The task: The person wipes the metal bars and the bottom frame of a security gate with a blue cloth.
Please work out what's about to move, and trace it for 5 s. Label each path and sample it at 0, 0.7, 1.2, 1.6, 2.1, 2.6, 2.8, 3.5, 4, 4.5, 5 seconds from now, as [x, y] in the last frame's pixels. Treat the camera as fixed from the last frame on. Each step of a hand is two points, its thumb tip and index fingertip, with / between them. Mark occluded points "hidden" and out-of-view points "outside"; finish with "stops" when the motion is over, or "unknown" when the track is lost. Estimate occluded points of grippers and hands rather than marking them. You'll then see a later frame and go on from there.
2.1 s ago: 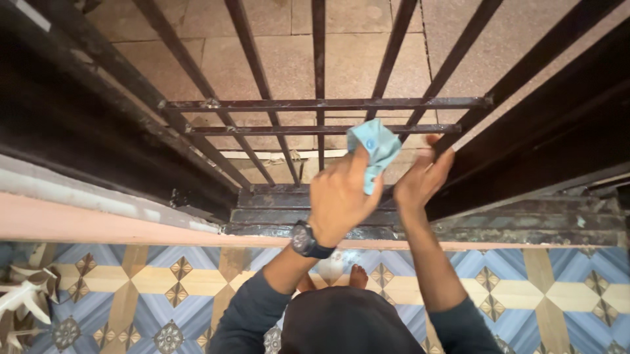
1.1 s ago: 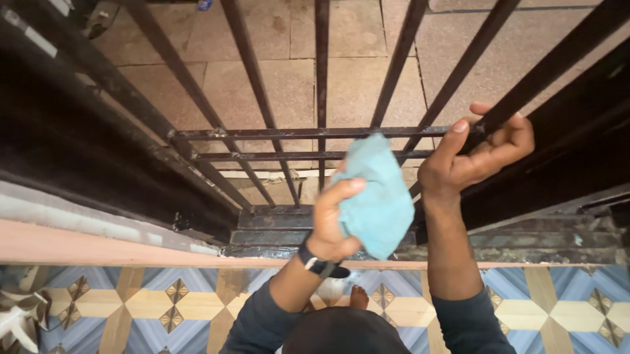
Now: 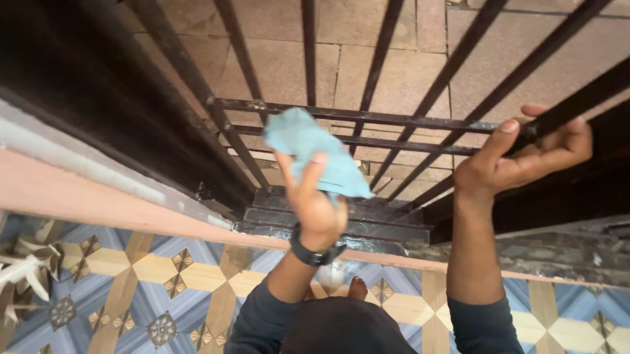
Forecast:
light blue cloth: [315, 152] [359, 165] [378, 189] [496, 128] [467, 127] [498, 141] [388, 142] [393, 161] [402, 168] [395, 166] [439, 170]
left hand: [322, 160]/[285, 124] [353, 170]/[351, 141] [376, 215]/[389, 173] [365, 145]/[355, 130] [367, 144]/[361, 129] [370, 144]/[359, 127] [368, 144]/[357, 129] [362, 138]/[362, 124] [366, 133]/[361, 128] stops
right hand: [518, 124]/[570, 117] [515, 127]/[576, 120] [377, 205]/[379, 176] [469, 144]/[513, 115] [459, 127]/[469, 107] [468, 143]/[475, 123] [391, 151]/[392, 131] [386, 170]/[384, 157] [393, 175]/[392, 160] [381, 177]/[389, 162] [426, 171]/[432, 159]

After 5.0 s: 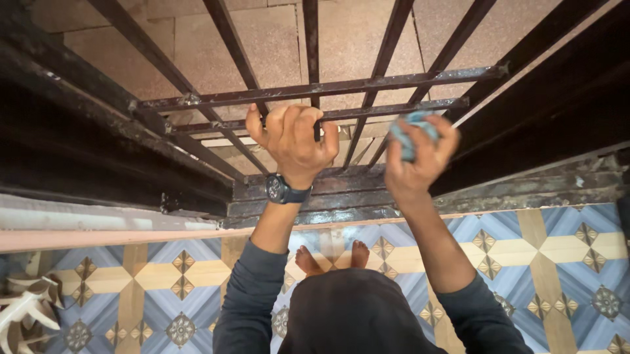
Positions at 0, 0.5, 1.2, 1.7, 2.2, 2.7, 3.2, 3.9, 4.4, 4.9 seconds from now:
light blue cloth: [413, 135] [414, 128] [396, 145] [402, 135] [367, 131] [369, 126] [366, 135] [366, 128] [376, 132] [366, 140]
right hand: [400, 138]/[403, 125] [400, 139]/[420, 119] [380, 144]/[380, 129] [391, 138]/[391, 125] [354, 155]/[366, 128] [364, 151]/[361, 127] [356, 159]/[356, 138] [355, 147]/[355, 129] [358, 145]/[360, 129] [348, 148]/[349, 134]

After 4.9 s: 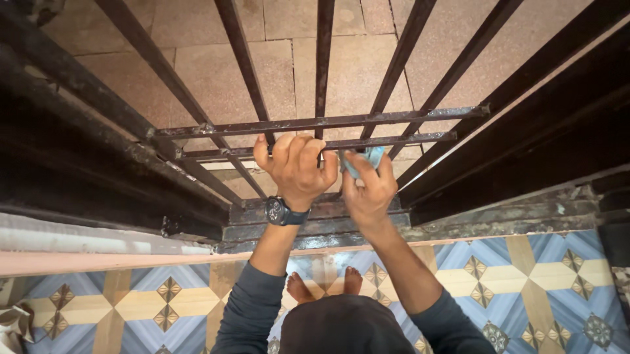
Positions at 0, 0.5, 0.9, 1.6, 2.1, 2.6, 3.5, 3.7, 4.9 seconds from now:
light blue cloth: [363, 160] [354, 171] [354, 168] [354, 170] [351, 194] [357, 206] hidden hidden [314, 203]
left hand: [325, 144]/[320, 144] [326, 144]/[320, 144] [325, 144]/[322, 141] [321, 179]/[318, 162] [324, 211]/[323, 185] [326, 218]/[332, 183] [300, 225]/[284, 200] [302, 224]/[284, 199] [303, 207]/[297, 192]
right hand: [347, 168]/[348, 154] [344, 179]/[343, 165] [340, 175]/[341, 159] [346, 176]/[344, 163] [351, 209]/[344, 189] [356, 216]/[350, 199] [294, 221]/[297, 200] [312, 210]/[313, 197] [319, 204]/[320, 198]

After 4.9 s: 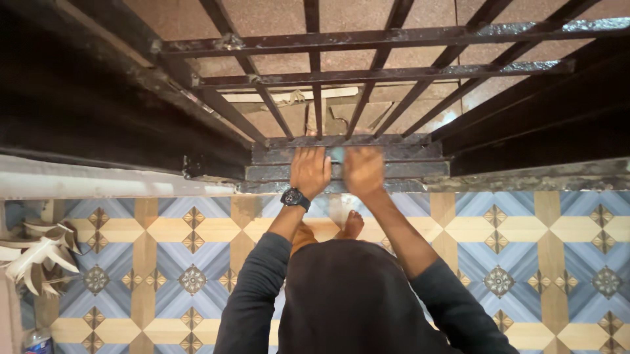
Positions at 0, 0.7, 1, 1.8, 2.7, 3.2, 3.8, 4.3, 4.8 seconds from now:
light blue cloth: [341, 154] [318, 167] hidden hidden hidden hidden hidden [324, 165] [358, 132]
left hand: [328, 159]/[323, 142] [317, 170]/[310, 148] [311, 180]/[303, 151] [362, 177]/[360, 145] [376, 174]/[375, 144] [324, 188]/[315, 153] [366, 181]/[359, 142] [331, 169]/[317, 132] [348, 166]/[322, 133]
right hand: [346, 156]/[347, 150] [321, 166]/[318, 150] [312, 168]/[307, 150] [360, 158]/[362, 143] [379, 159]/[381, 145] [317, 172]/[316, 149] [363, 154]/[370, 134] [327, 162]/[324, 146] [353, 140]/[360, 122]

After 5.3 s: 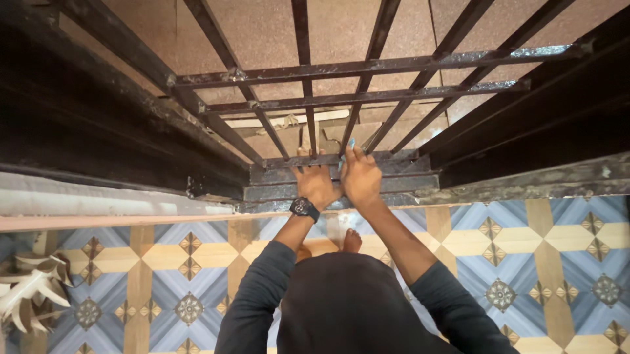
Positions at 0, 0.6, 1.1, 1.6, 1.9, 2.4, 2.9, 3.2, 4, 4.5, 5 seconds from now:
light blue cloth: [348, 154] [347, 155] [353, 174] [372, 155] [399, 163] [392, 163] [366, 179] [359, 180] [342, 182] [332, 179] [342, 181]
right hand: [348, 162]/[347, 144] [346, 158]/[345, 143] [353, 184]/[353, 169] [369, 168]/[376, 146] [395, 170]/[401, 153] [395, 166]/[401, 147] [367, 190]/[369, 172] [348, 187]/[346, 171] [345, 180]/[343, 169] [336, 186]/[333, 170] [343, 182]/[344, 172]

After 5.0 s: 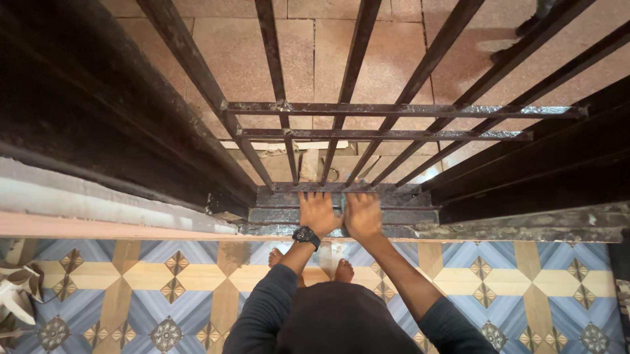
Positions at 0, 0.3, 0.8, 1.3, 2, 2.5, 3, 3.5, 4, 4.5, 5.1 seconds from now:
light blue cloth: [345, 202] [337, 196] [338, 196] [361, 195] [375, 200] [375, 203] [361, 207] [347, 195] [334, 182] [337, 185] hidden
right hand: [347, 203]/[348, 193] [340, 205]/[341, 196] [340, 202]/[341, 196] [358, 198]/[362, 193] [373, 198]/[381, 188] [371, 204]/[377, 191] [364, 205]/[369, 198] [347, 211]/[346, 195] [335, 209]/[337, 203] [334, 207]/[338, 201] [362, 205]/[364, 202]

